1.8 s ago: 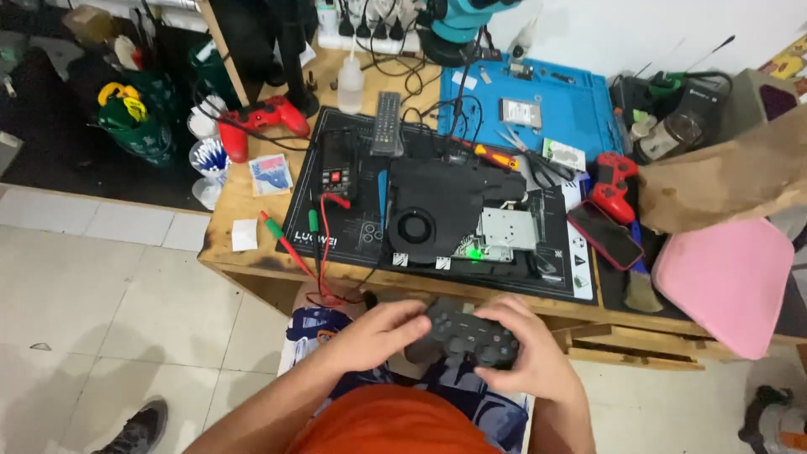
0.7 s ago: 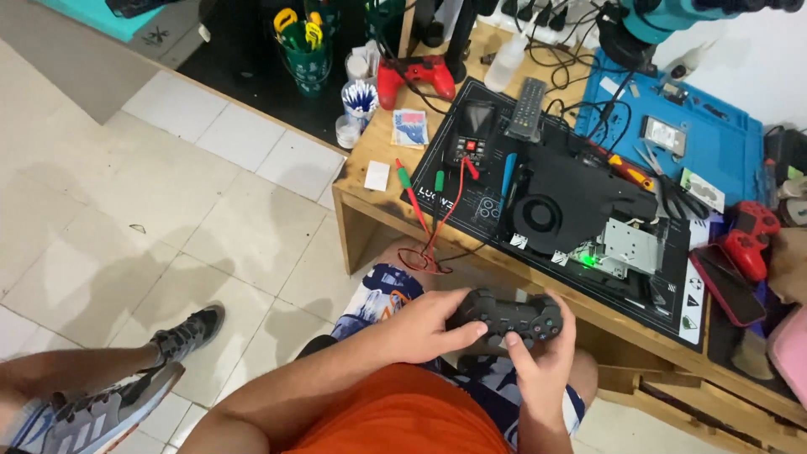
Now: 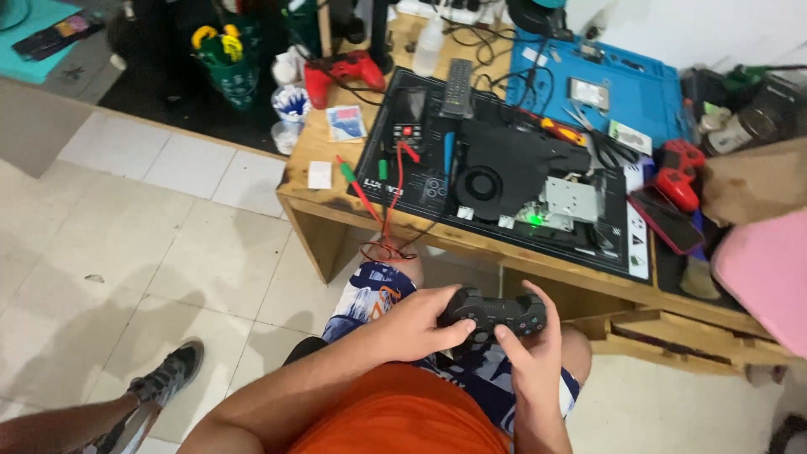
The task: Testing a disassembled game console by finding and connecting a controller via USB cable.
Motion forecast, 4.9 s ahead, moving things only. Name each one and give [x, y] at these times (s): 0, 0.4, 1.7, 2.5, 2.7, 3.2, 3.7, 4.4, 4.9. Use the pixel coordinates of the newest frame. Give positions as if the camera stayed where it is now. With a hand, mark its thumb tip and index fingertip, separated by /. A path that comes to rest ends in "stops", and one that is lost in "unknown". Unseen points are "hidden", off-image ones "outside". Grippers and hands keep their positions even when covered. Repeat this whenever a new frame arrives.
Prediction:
black game controller: [494, 313] [535, 338] [569, 333] [580, 343] [580, 369] outside outside hidden hidden
left hand: [471, 325]/[467, 320] [516, 348]/[506, 342] [561, 340]/[547, 334] [567, 349]/[553, 344] [568, 386]/[558, 386] outside/[633, 452] outside unknown
right hand: [499, 327]/[523, 288] [534, 356]/[564, 326] [567, 350]/[594, 326] [575, 356]/[607, 333] [578, 382]/[612, 360] outside outside unknown

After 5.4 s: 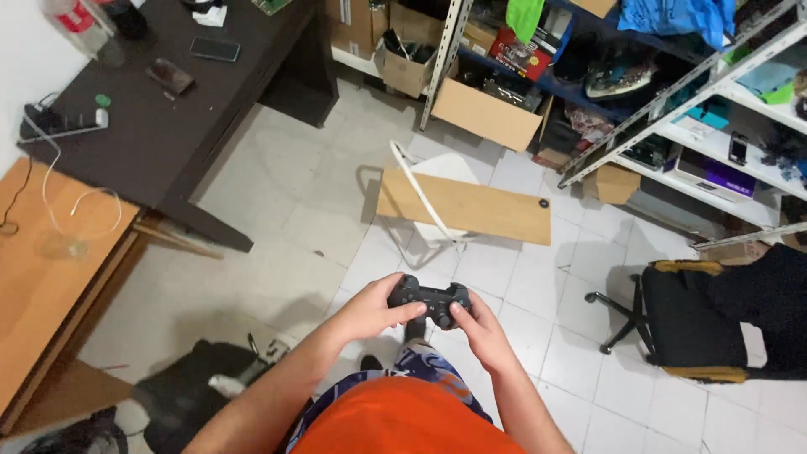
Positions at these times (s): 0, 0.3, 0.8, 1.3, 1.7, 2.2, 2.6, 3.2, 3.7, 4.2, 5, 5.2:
black game controller: [429, 299] [401, 209] [355, 81] outside outside outside outside outside outside outside outside [337, 1]
left hand: [421, 311]/[413, 300] [396, 208]/[390, 210] [347, 79]/[341, 91] outside outside outside outside outside outside outside outside outside
right hand: [453, 304]/[446, 291] [418, 213]/[417, 210] [365, 83]/[370, 85] outside outside outside outside outside outside outside [345, 42]/[358, 44] [354, 64]/[368, 67]

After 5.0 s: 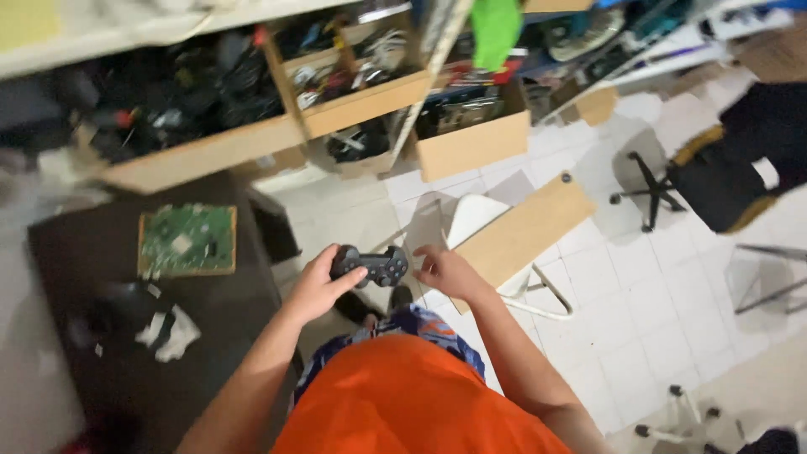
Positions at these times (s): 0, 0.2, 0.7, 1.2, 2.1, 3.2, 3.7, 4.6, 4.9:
black game controller: [369, 265] [409, 272] [541, 334] [603, 350] outside outside outside outside outside
left hand: [365, 271]/[351, 264] [402, 278]/[389, 268] [545, 340]/[523, 317] [613, 352]/[596, 338] outside outside outside outside outside
right hand: [416, 276]/[414, 256] [443, 289]/[443, 268] [549, 372]/[546, 343] [604, 372]/[599, 355] outside outside outside outside outside

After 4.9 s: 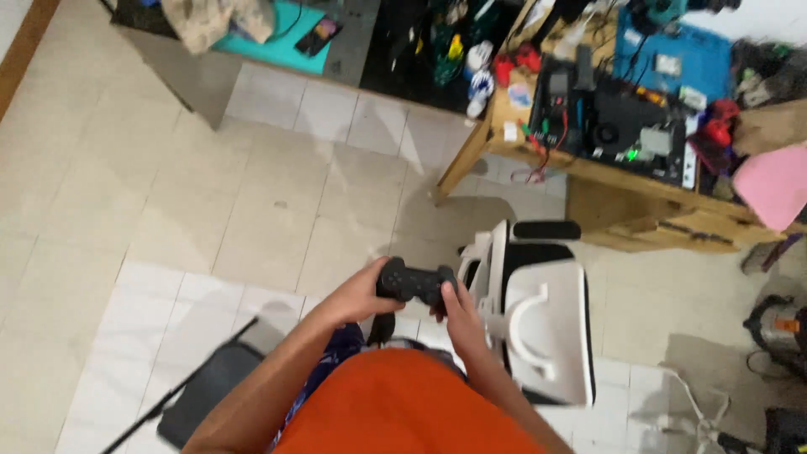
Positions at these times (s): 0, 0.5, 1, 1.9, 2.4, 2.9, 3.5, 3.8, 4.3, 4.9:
black game controller: [416, 282] [429, 183] [443, 150] [445, 120] [428, 115] [426, 116] [431, 126] [432, 126] [430, 131] [442, 121]
left hand: [408, 307]/[399, 263] [414, 191]/[416, 172] [421, 151]/[437, 135] [425, 123]/[429, 103] [399, 124]/[409, 112] [398, 121]/[414, 103] [406, 127]/[420, 107] [405, 129]/[420, 106] [402, 132]/[424, 116] [414, 117]/[434, 103]
right hand: [449, 285]/[436, 283] [464, 191]/[451, 197] [495, 166]/[467, 165] [468, 218]/[478, 222] [463, 227]/[476, 238] [444, 253]/[457, 267] [439, 215]/[448, 222] [435, 213]/[443, 219] [440, 206]/[444, 207] [485, 144]/[462, 153]

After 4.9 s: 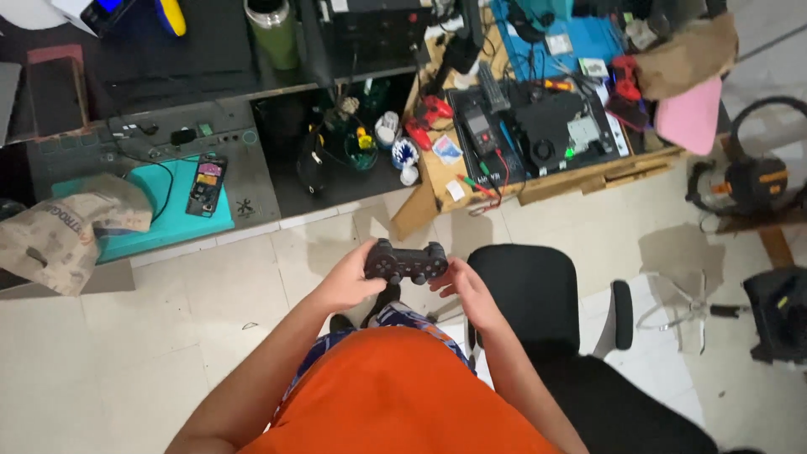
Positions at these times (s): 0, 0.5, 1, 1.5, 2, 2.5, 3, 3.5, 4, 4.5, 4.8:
black game controller: [406, 261] [386, 199] [307, 146] [286, 130] [277, 136] [443, 173] [511, 197] [501, 171] [537, 139] [574, 116] [567, 135]
left hand: [382, 285]/[389, 246] [366, 219]/[364, 185] [280, 152]/[275, 123] [253, 141]/[253, 111] [246, 144]/[244, 115] [435, 179]/[430, 149] [518, 193]/[504, 174] [502, 168]/[492, 147] [538, 136]/[520, 119] [577, 111]/[552, 97] [569, 132]/[544, 115]
right hand: [463, 269]/[436, 268] [412, 192]/[405, 209] [339, 150]/[338, 167] [319, 134]/[320, 154] [312, 139]/[312, 159] [468, 192]/[458, 206] [527, 213]/[511, 225] [519, 187]/[505, 203] [555, 156]/[541, 173] [590, 130]/[583, 143] [581, 150]/[575, 164]

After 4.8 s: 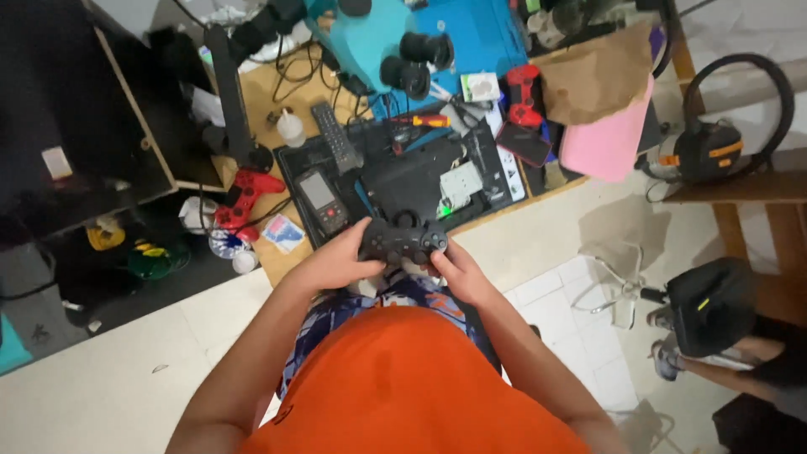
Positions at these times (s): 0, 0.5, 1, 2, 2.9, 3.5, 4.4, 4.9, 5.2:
black game controller: [403, 242] [421, 238] [477, 181] [411, 197] [338, 224] [325, 240] [335, 226] [419, 188] [529, 156]
left hand: [381, 270]/[370, 219] [415, 270]/[392, 224] [492, 205]/[453, 176] [420, 222]/[374, 193] [332, 256]/[307, 224] [321, 264]/[307, 241] [329, 255]/[307, 224] [418, 216]/[384, 181] [529, 177]/[489, 145]
right hand: [429, 252]/[427, 262] [446, 238]/[441, 253] [496, 165]/[490, 175] [436, 158]/[421, 191] [358, 132]/[350, 146] [320, 100]/[323, 95] [327, 135]/[305, 102] [447, 153]/[435, 145] [557, 137]/[545, 126]

